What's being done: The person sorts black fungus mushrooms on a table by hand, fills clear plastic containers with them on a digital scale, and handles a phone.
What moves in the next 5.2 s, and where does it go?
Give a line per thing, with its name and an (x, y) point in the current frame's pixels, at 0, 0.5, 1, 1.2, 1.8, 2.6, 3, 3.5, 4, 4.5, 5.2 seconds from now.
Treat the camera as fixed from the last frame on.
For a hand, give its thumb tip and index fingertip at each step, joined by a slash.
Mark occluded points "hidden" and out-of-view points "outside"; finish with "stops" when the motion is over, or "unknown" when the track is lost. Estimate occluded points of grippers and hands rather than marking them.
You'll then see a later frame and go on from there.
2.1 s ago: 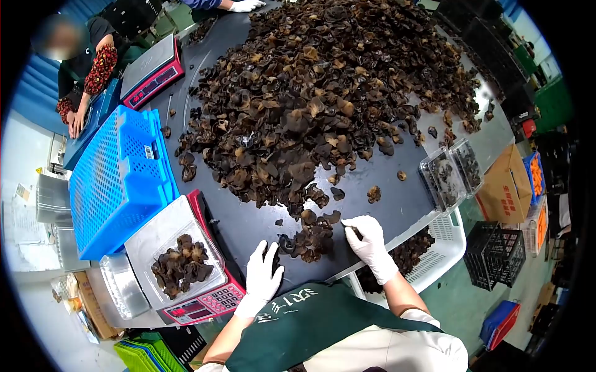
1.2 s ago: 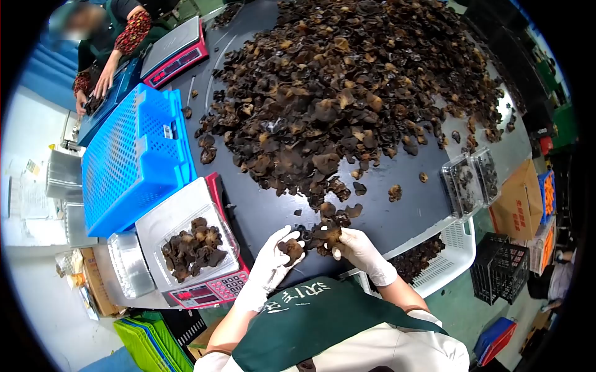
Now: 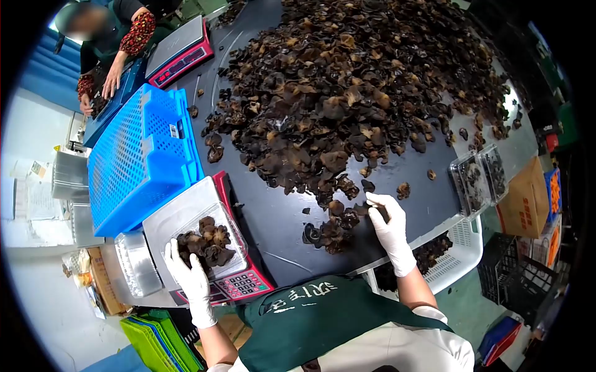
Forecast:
clump of black fungus scraps: (335, 232) (335, 232) (335, 232) (331, 239) (407, 252) hidden hidden hidden hidden hidden hidden
handful of black fungus: hidden hidden hidden hidden hidden (334, 220) (336, 221) (366, 215) (359, 218) (253, 229) (200, 249)
few black fungus pieces: hidden hidden hidden hidden (322, 242) (297, 239) (327, 205) (333, 215) (311, 241) (183, 283) hidden
left hand: (188, 257)/(171, 242) (208, 266)/(192, 251) (313, 249)/(309, 220) (316, 247)/(314, 218) (319, 253)/(323, 226) (299, 226)/(298, 224) (328, 209)/(329, 195) (329, 223)/(331, 208) (322, 241)/(323, 236) (193, 274)/(185, 272) (219, 268)/(181, 242)
right hand: (369, 210)/(369, 197) (343, 217)/(340, 209) (356, 218)/(353, 211) (336, 233)/(325, 223) (400, 269)/(390, 261) (342, 229)/(347, 228) (334, 240)/(338, 213) (363, 197)/(361, 194) (370, 194)/(348, 189) (248, 208)/(240, 206) (210, 254)/(191, 223)

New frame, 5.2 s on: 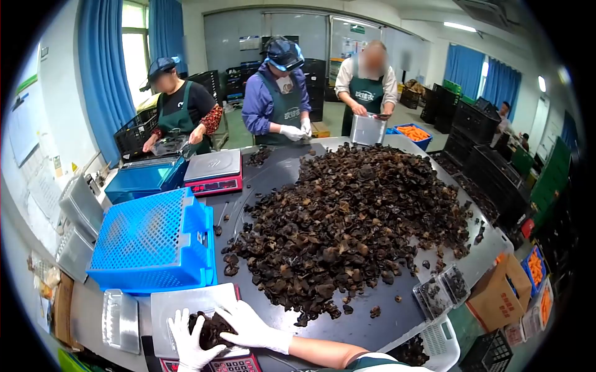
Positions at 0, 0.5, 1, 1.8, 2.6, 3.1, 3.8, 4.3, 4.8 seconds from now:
left hand: (225, 348)/(201, 319) (226, 345)/(207, 318) (225, 342)/(206, 315) (220, 334)/(203, 312) (220, 334)/(204, 310) (214, 329)/(202, 312) (212, 325)/(198, 310) (213, 326)/(199, 310) (217, 330)/(199, 306)
right hand: (224, 334)/(216, 307) (227, 333)/(220, 308) (303, 346)/(299, 338) (306, 349)/(302, 343) stops

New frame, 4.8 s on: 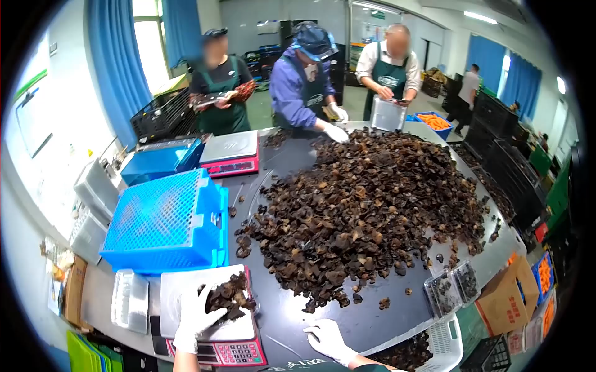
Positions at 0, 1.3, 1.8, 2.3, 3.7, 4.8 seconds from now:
left hand: (223, 312)/(207, 287) (213, 315)/(195, 295) (156, 316)/(147, 304) (178, 329)/(169, 316) (181, 328)/(173, 317) (242, 335)/(241, 327)
right hand: (310, 335)/(307, 331) (239, 283)/(238, 279) (297, 289)/(294, 284) (250, 280)/(245, 269) (268, 302)/(265, 294) (291, 329)/(287, 318)

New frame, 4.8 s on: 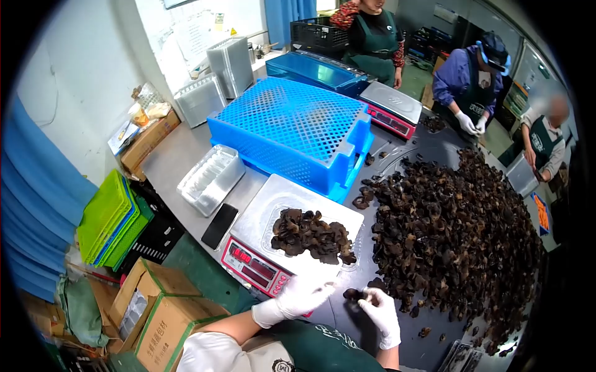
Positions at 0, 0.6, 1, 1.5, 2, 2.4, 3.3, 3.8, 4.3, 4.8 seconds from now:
clear plastic container filled with black fungus: (312, 236) (315, 230) (313, 161) (292, 103) stops
empty clear plastic container: hidden hidden hidden hidden (215, 177) (213, 179) (290, 224) stops
loose cluster of black fungus pieces: hidden hidden hidden hidden hidden hidden hidden (402, 289) (401, 306) (401, 310)
left hand: (327, 286)/(333, 278) (265, 229)/(268, 221) (267, 163)/(269, 157) (257, 141)/(252, 133) (217, 176)/(217, 178) (213, 169)/(213, 172) (343, 305)/(358, 283) (373, 295)/(388, 285) (369, 284)/(373, 258) (365, 288)/(365, 268)
right hand: (360, 303)/(364, 291) (356, 254)/(358, 241) (354, 178)/(354, 169) (374, 233)/(367, 228) (396, 301)/(391, 294) (407, 309)/(401, 303) (387, 291)/(391, 284) (381, 305)/(386, 298) (403, 277)/(406, 271) (398, 266)/(401, 261)

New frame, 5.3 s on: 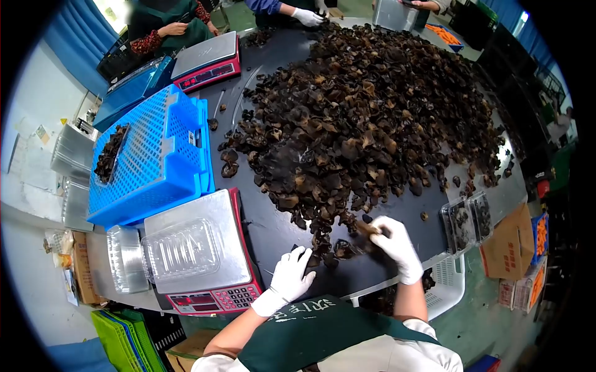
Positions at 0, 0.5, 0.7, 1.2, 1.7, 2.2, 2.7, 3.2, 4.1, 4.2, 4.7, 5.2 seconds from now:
loose cluster of black fungus pieces: (329, 250) (329, 250) (329, 250) (329, 250) (333, 248) (331, 246) (323, 246) (310, 251) (321, 249) stops
left hand: (312, 274)/(309, 250) (320, 244)/(322, 228) (316, 257)/(321, 244) (297, 269)/(297, 264) (317, 254)/(318, 232) (314, 246)/(315, 230) (304, 269)/(303, 259) (289, 257)/(286, 242) (284, 253)/(279, 236) (283, 254)/(277, 237) (303, 259)/(301, 241) (299, 254)/(301, 249)
right hand: (372, 241)/(372, 231) (368, 254)/(369, 247) (337, 235)/(336, 220) (386, 257)/(382, 255) (332, 270)/(334, 260) (386, 262)/(387, 254) (315, 281)/(311, 258) (320, 266)/(318, 251) (326, 228)/(324, 225) (345, 232)/(341, 227) (367, 256)/(371, 239) (342, 259)/(342, 250)

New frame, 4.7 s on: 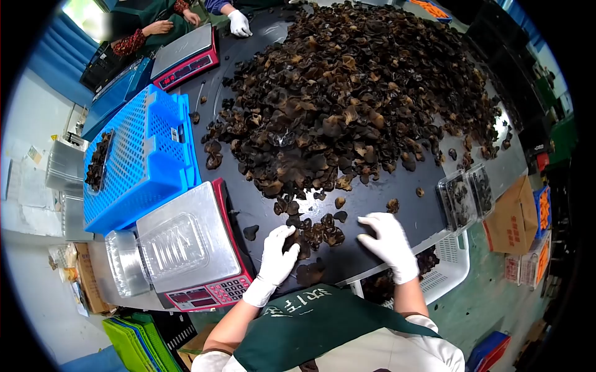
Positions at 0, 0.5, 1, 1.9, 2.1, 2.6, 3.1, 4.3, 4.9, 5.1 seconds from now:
loose cluster of black fungus pieces: (315, 233) (310, 232) (302, 236) (302, 236) (302, 236) (277, 242) (281, 252) (315, 238) (325, 238) (326, 236)
left hand: (293, 246)/(290, 227) (289, 241)/(291, 236) (279, 255)/(279, 250) (186, 325)/(202, 335) (181, 322)/(196, 332) (173, 323)/(185, 331) (170, 299)/(174, 307) (305, 282)/(302, 256) (324, 255)/(322, 225) (311, 239)/(315, 229)
right hand: (360, 239)/(363, 220) (335, 243)/(333, 234) (345, 238)/(349, 213) (340, 228)/(337, 216) (329, 227)/(326, 216) (272, 242)/(265, 234) (277, 250)/(278, 247) (340, 287)/(338, 277) (329, 246)/(329, 216) (333, 240)/(330, 224)

